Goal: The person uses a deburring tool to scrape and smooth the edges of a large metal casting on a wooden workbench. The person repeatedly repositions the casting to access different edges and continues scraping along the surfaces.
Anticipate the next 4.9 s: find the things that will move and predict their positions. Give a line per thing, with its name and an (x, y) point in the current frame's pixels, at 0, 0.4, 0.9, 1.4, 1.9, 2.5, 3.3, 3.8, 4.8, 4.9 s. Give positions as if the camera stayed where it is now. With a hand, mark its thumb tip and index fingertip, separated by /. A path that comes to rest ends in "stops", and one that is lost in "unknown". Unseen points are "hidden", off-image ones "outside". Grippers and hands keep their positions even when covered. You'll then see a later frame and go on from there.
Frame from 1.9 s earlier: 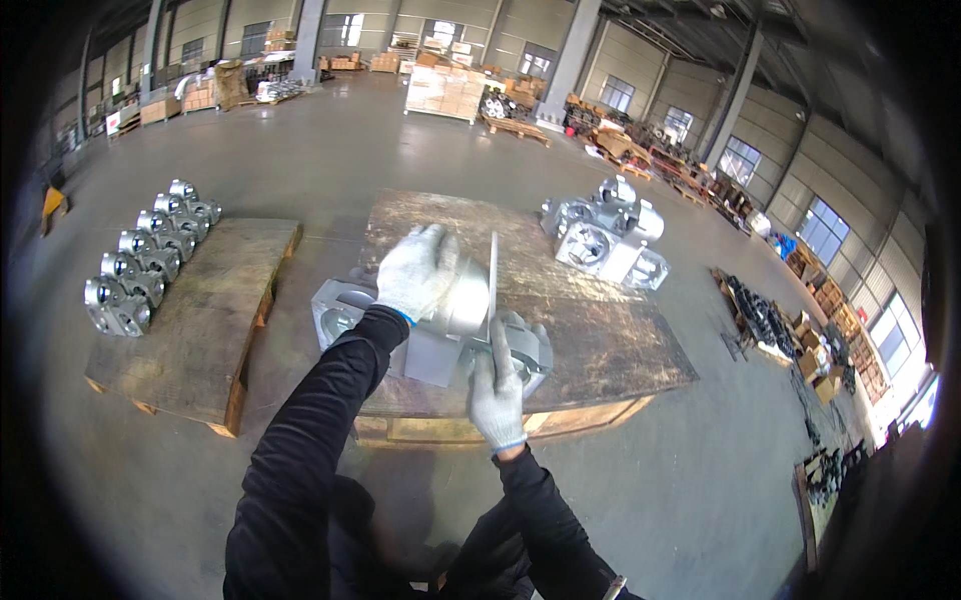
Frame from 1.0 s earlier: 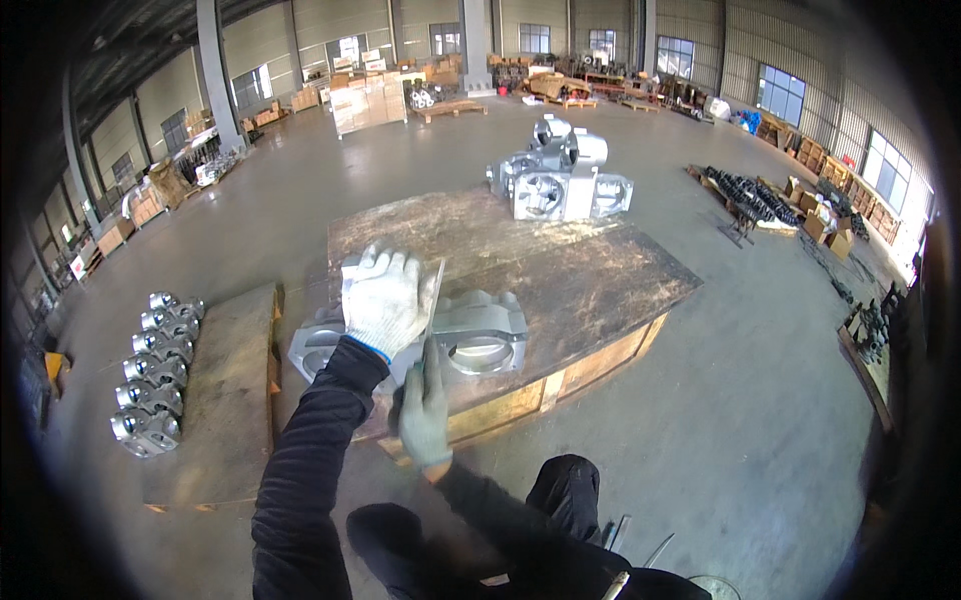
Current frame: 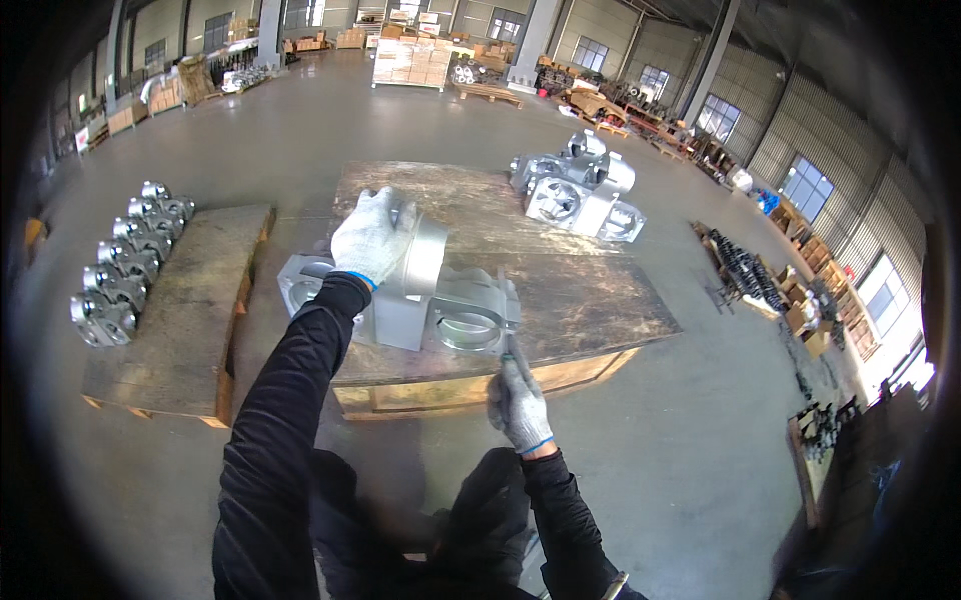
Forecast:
large silver metal casting: (402, 292) (400, 300) (402, 301) (403, 302) (398, 315) (396, 335) (398, 346) (393, 338) (377, 332) (386, 336)
metal file with green-black handle: (506, 330) (519, 353) (525, 328) (528, 311) (533, 314) (531, 314) (529, 325) (464, 302) (387, 276) (382, 290)
left hand: (411, 209)/(387, 202) (397, 249)/(381, 233) (393, 267)/(378, 246) (393, 280)/(378, 254) (382, 330)/(368, 298) (381, 403)/(364, 370) (390, 429)/(374, 400) (391, 429)/(376, 401) (374, 386)/(340, 355) (375, 410)/(355, 385)
right hand: (510, 364)/(510, 342) (527, 401)/(532, 375) (531, 378)/(534, 351) (533, 363)/(535, 339) (535, 349)/(538, 326) (551, 336)/(552, 349) (543, 342)/(539, 338) (482, 335)/(476, 314) (436, 290)/(428, 269) (425, 296)/(421, 282)

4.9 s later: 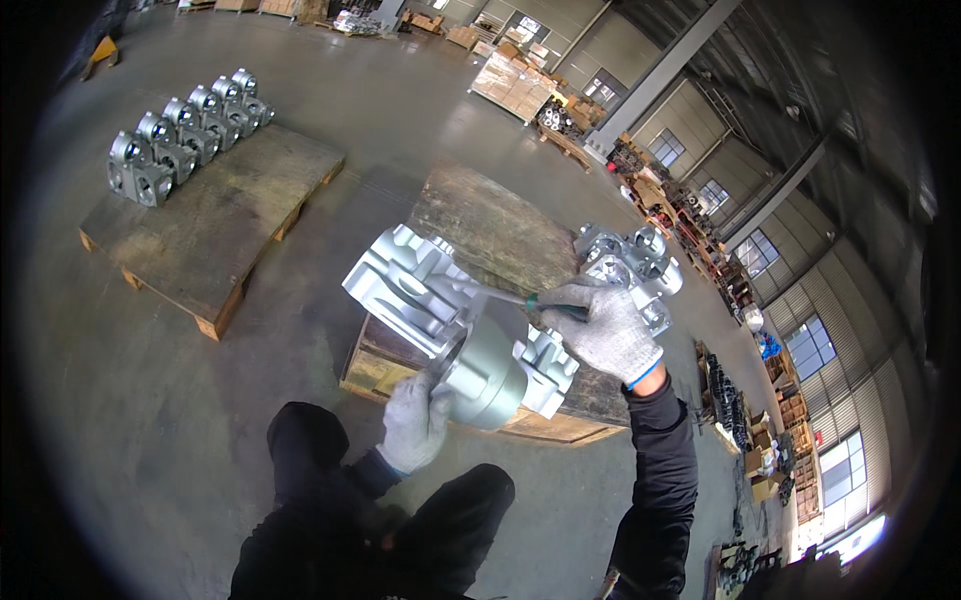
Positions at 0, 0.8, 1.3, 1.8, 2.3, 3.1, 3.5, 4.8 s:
large silver metal casting: (466, 333) (447, 335) (450, 334) (448, 331) (454, 329) (465, 330) (466, 329) (470, 306)
metal file with green-black handle: (510, 297) (467, 339) (482, 343) (457, 344) (476, 344) (460, 332) (505, 313) (530, 248)
left hand: (448, 395)/(433, 365) (433, 413)/(421, 392) (437, 406)/(427, 389) (443, 395)/(435, 376) (456, 377)/(448, 365) (462, 361)/(454, 350) (474, 338)/(465, 335) (501, 268)/(492, 274)
right hand: (549, 319)/(546, 305) (503, 347)/(493, 333) (526, 348)/(517, 334) (512, 355)/(506, 336) (525, 351)/(512, 335) (516, 345)/(507, 326) (545, 327)/(539, 307) (551, 271)/(550, 260)

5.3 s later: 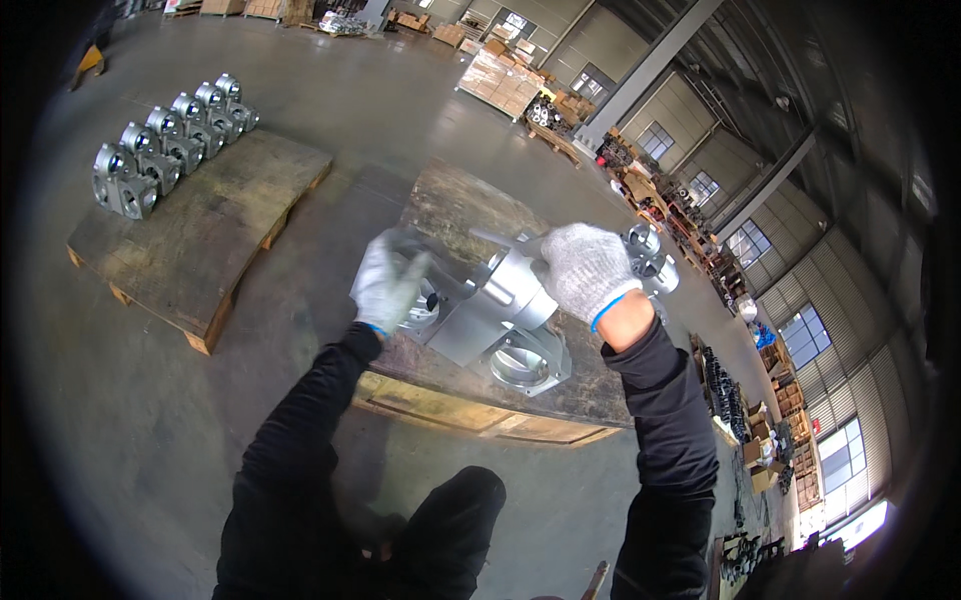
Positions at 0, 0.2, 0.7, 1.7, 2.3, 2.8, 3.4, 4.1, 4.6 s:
large silver metal casting: (480, 312) (474, 307) (474, 311) (478, 318) (495, 334) stops
metal file with green-black handle: (514, 244) (535, 247) (545, 252) (554, 254) (577, 279) (561, 299) (552, 331) (564, 284) (542, 266)
left hand: (426, 262)/(397, 234) (367, 279)/(340, 234) (365, 289)/(357, 270) (366, 329)/(340, 283) (545, 253)/(535, 226) (538, 263)/(528, 249) (524, 257)/(517, 245) (428, 278)/(416, 277) (428, 277)/(412, 283)
right hand: (554, 261)/(563, 261) (562, 258)/(571, 259) (593, 291)/(580, 275) (594, 269)/(583, 250) (600, 299)/(589, 281) (591, 329)/(579, 307) (592, 360)/(581, 341) (601, 327)/(587, 302) (591, 315)/(571, 293)

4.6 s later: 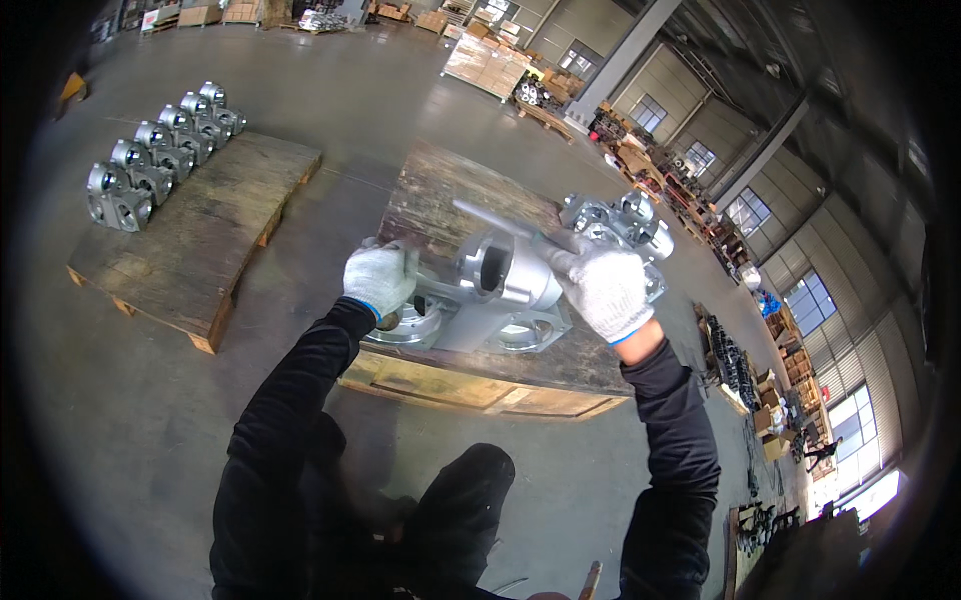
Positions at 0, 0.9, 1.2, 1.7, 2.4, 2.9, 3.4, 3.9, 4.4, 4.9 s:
metal file with green-black handle: (518, 229) (520, 248) (517, 264) (522, 297) (523, 323) (520, 329) (497, 327) (492, 334) stops
left hand: (413, 252)/(400, 260) (412, 253)/(398, 261) (413, 256)/(399, 261) (391, 309)/(397, 268) (530, 240)/(502, 199) (530, 250)/(513, 235) (519, 249)/(507, 223) (408, 287)/(398, 283) stops
right hand: (571, 275)/(548, 253) (578, 281)/(560, 259) (562, 298)/(542, 281) (568, 329)/(550, 307) (562, 376)/(547, 351) (553, 382)/(538, 357) (528, 375)/(510, 350) (514, 383)/(505, 357) (506, 381)/(507, 353) (522, 389)/(515, 364)

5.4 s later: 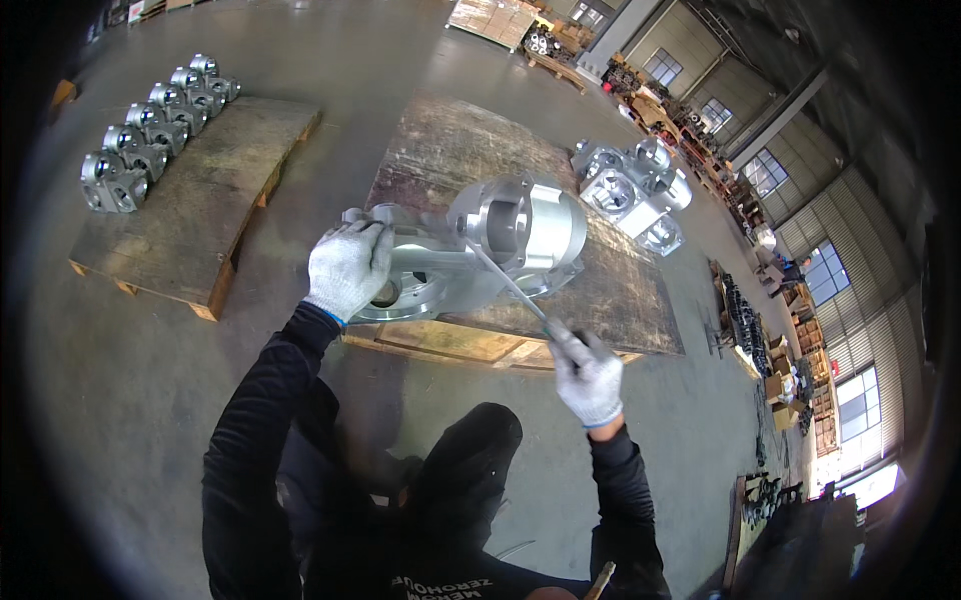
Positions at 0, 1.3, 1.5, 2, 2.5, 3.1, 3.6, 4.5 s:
metal file with green-black handle: (521, 295) (561, 268) (567, 259) (547, 209) (546, 195) (530, 185) (467, 332) (480, 303)
left hand: (389, 235)/(381, 233) (388, 236)/(379, 240) (388, 235)/(379, 239) (387, 235)/(380, 239) (387, 239)/(383, 238) (388, 235)/(380, 236) (437, 325)/(436, 320) (484, 284)/(476, 319)
right hand: (556, 336)/(552, 316) (616, 297)/(613, 279) (619, 288)/(613, 268) (604, 229)/(598, 211) (595, 223)/(593, 203) (576, 217)/(584, 192) (473, 390)/(487, 355) (474, 367)/(488, 334)

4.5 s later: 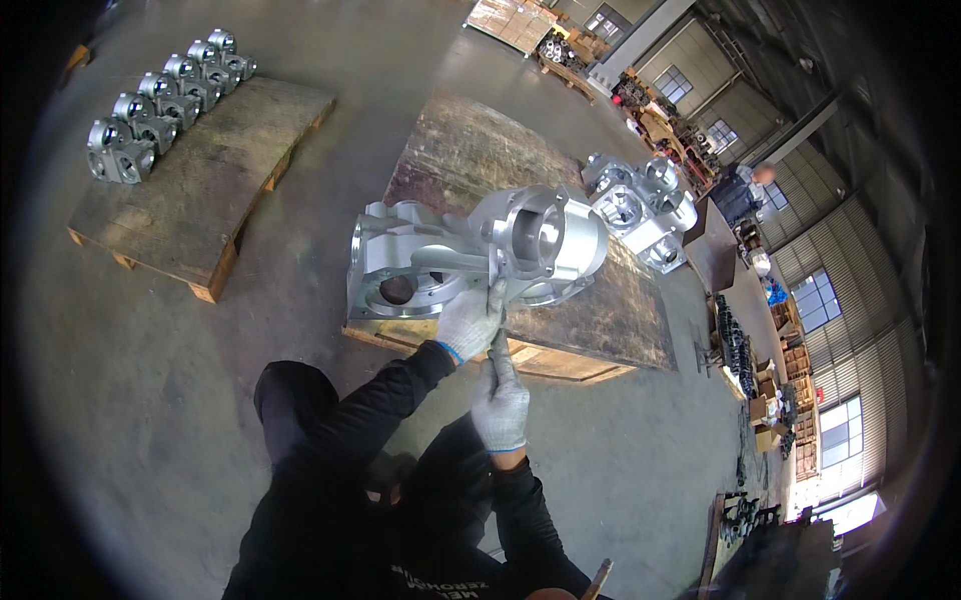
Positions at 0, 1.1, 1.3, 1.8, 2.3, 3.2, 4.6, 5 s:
metal file with green-black handle: (495, 307) (435, 294) (425, 268) (419, 275) (392, 257) (360, 278) (513, 281) (486, 278)
left hand: (501, 290)/(488, 323) (439, 270)/(437, 294) (428, 257)/(428, 283) (368, 278)/(332, 264) (381, 309)/(362, 267) (383, 300)/(363, 269) (421, 306)/(396, 280) (416, 302)/(390, 273)
right hand: (486, 371)/(503, 339) (430, 355)/(442, 319) (427, 348)/(438, 315) (431, 334)/(433, 293) (418, 335)/(416, 295) (379, 341)/(378, 298) (511, 345)/(525, 311) (483, 341)/(495, 306)

